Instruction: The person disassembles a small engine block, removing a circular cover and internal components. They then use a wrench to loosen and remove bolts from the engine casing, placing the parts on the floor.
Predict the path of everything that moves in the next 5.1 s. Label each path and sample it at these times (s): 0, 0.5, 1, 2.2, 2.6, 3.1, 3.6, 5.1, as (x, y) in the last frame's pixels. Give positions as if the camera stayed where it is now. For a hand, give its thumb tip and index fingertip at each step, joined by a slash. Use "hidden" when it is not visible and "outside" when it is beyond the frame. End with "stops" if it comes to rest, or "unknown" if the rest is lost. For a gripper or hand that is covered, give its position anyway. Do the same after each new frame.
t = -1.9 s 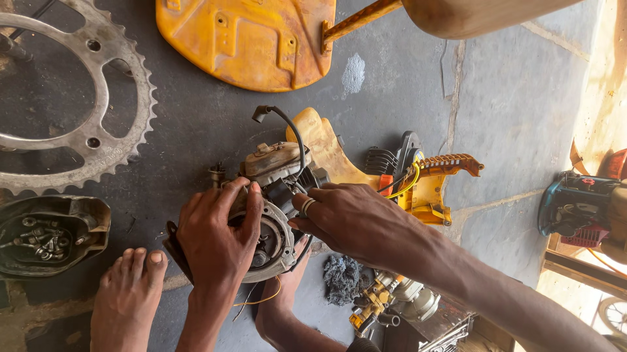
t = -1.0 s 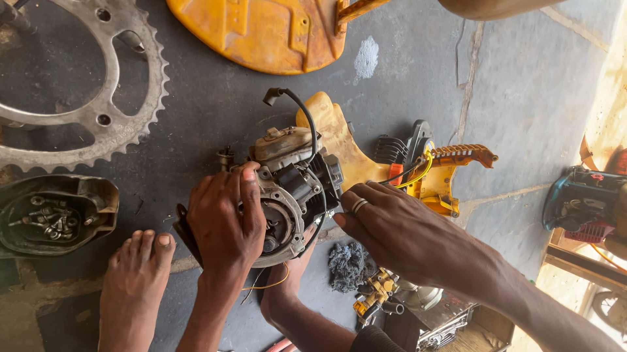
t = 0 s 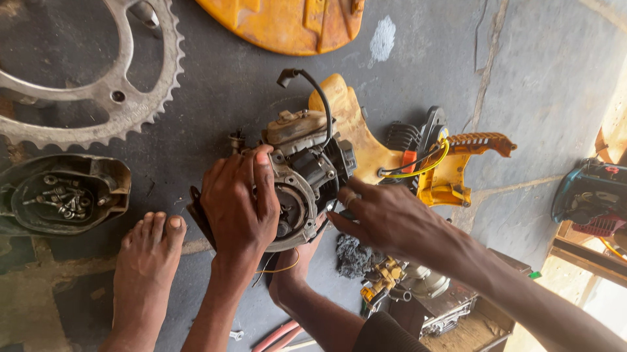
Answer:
small metal engine block: (292, 183) (305, 182) (325, 201) (281, 179) (283, 176) (283, 183) (324, 205) (323, 203)
left hand: (259, 155)/(267, 152) (290, 161)/(271, 156) (320, 174)/(301, 164) (278, 146)/(270, 145) (276, 141)/(270, 139) (265, 147)/(259, 142) (283, 182)/(285, 169) (279, 183)/(282, 172)
right hand: (333, 221)/(348, 210) (325, 194)/(330, 185) (350, 216)/(353, 210) (352, 261)/(360, 245) (353, 227)/(353, 216) (361, 213)/(350, 216) (377, 219)/(361, 214) (348, 232)/(343, 227)

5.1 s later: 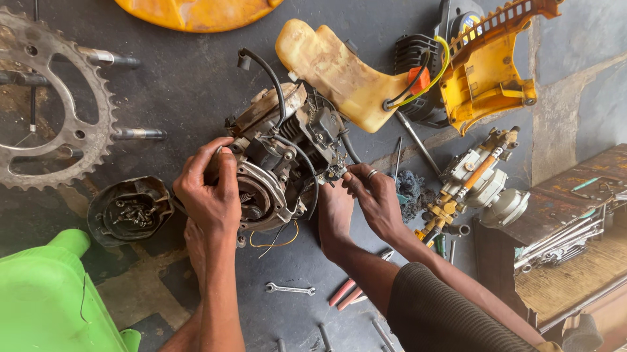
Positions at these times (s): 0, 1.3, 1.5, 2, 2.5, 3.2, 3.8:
small metal engine block: (282, 156) (274, 160) (269, 162) (266, 165) (256, 166) (196, 155) (188, 161)
left hand: (224, 151)/(226, 139) (209, 155)/(215, 145) (205, 159)/(210, 148) (192, 172)/(198, 160) (192, 173)/(195, 161) (177, 153)/(168, 146) (175, 153)/(166, 146)
right hand: (345, 177)/(344, 173) (342, 185)/(342, 176) (342, 186)/(340, 175) (333, 190)/(333, 181) (330, 190)/(329, 184) (315, 171)/(316, 166) (317, 172)/(318, 166)

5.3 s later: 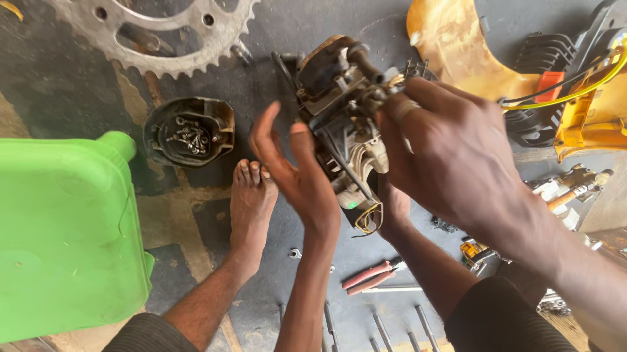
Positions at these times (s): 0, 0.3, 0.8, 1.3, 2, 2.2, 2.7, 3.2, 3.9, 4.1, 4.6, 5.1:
small metal engine block: (345, 122) (338, 130) (323, 125) (345, 119) (343, 115) (346, 110) (321, 112) (316, 107) (364, 125) (365, 123) (373, 118) (350, 127)
round black plastic cover: (417, 71) (417, 71) (417, 71) (417, 71) (417, 71) (417, 71) (417, 71) (417, 71) (417, 71) (417, 71) (417, 71) (456, 90)
left hand: (296, 133)/(288, 113) (340, 102)/(335, 64) (329, 101)/(316, 68) (333, 92)/(334, 68) (322, 93)/(340, 65) (326, 82)/(350, 50) (291, 96)/(301, 68) (281, 90)/(283, 71) (332, 95)/(343, 74) (321, 99)/(343, 75) (319, 92)/(348, 69) (284, 101)/(304, 80)
right hand: (384, 113)/(397, 121) (355, 92)/(364, 98) (334, 88)/(345, 88) (395, 53)/(391, 50) (357, 110)/(348, 67) (365, 111)/(351, 70) (343, 134)/(322, 77) (351, 136)/(342, 71) (435, 119)/(439, 84) (443, 120)/(444, 89) (489, 116)/(488, 110) (441, 122)/(441, 124)

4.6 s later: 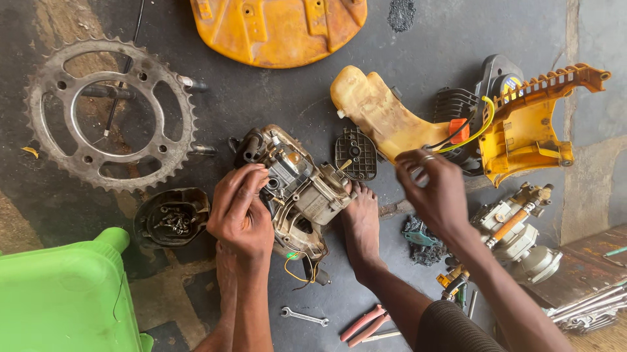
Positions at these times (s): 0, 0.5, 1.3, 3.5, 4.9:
small metal engine block: (292, 193) (281, 200) (247, 200) hidden hidden
round black plastic cover: (355, 154) (357, 157) (263, 156) hidden hidden
left hand: (250, 181)/(262, 164) (228, 190)/(236, 175) (222, 183)/(221, 172) (300, 216)/(297, 191) (318, 191)/(309, 170)
right hand: (399, 169)/(398, 164) (373, 175)/(376, 175) (284, 213)/(294, 201) (323, 190)/(319, 170) (312, 213)/(301, 190)

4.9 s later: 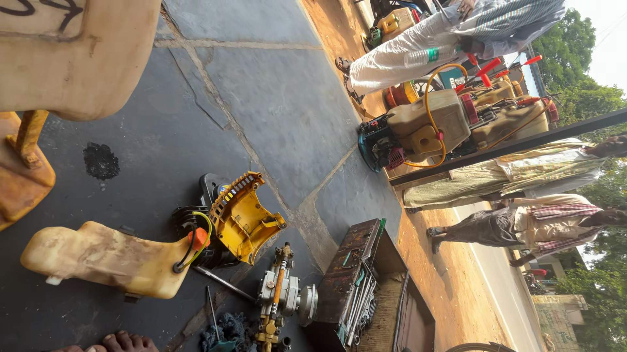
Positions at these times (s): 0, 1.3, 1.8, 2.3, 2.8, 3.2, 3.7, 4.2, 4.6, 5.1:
left hand: outside/(52, 345) outside outside outside outside outside outside outside outside outside

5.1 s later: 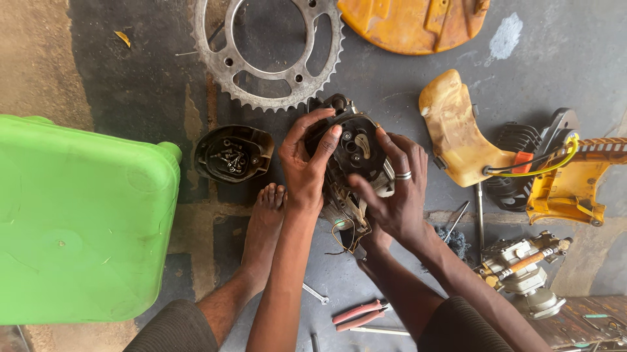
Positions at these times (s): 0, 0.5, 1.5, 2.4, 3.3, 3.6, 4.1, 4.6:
small metal engine block: (350, 166) (362, 172) (366, 156) (353, 155) (361, 155) (364, 151) (361, 153) (369, 157)
round black plastic cover: (355, 147) (364, 151) (361, 139) (352, 135) (358, 134) (360, 130) (357, 132) (364, 134)
left hand: (336, 130)/(333, 114) (345, 137)/(338, 118) (360, 145)/(344, 100) (350, 142)/(336, 121) (356, 141)/(327, 120) (359, 137)/(327, 117) (358, 138)/(324, 114) (374, 138)/(326, 106)
right hand: (352, 176)/(381, 132) (383, 144)/(391, 138) (380, 135)/(380, 115) (373, 132)/(364, 113) (381, 129)/(372, 110) (383, 126)/(375, 108) (382, 129)/(376, 109) (387, 129)/(382, 109)

